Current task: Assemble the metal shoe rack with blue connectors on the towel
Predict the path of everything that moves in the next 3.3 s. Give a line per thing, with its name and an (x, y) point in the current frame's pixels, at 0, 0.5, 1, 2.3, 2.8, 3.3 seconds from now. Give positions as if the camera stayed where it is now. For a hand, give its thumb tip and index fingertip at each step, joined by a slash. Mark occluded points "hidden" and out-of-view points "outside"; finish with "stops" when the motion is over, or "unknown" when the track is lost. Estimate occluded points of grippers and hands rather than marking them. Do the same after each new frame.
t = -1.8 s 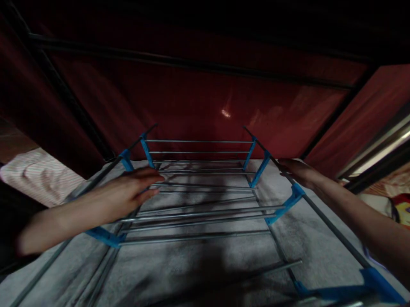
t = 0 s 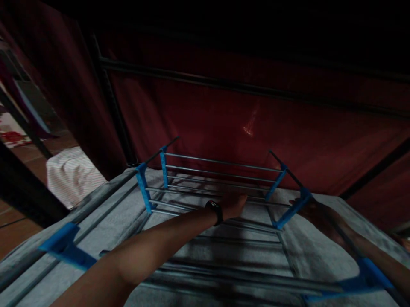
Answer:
metal shoe rack with blue connectors: (215, 223) (217, 214) stops
left hand: (242, 205)/(245, 205) (268, 209)/(269, 204) (271, 208)/(272, 207) (252, 223)/(254, 225) (258, 219)/(260, 219) (259, 217)/(260, 218)

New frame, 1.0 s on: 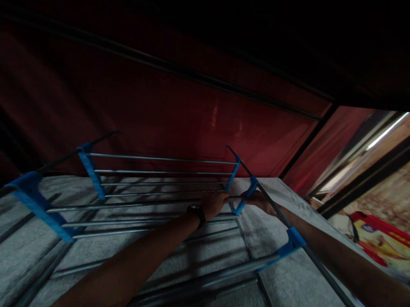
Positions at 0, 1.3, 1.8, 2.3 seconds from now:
left hand: (229, 201)/(230, 200) (213, 220)/(215, 221) (218, 214)/(221, 214) (219, 212)/(220, 212)

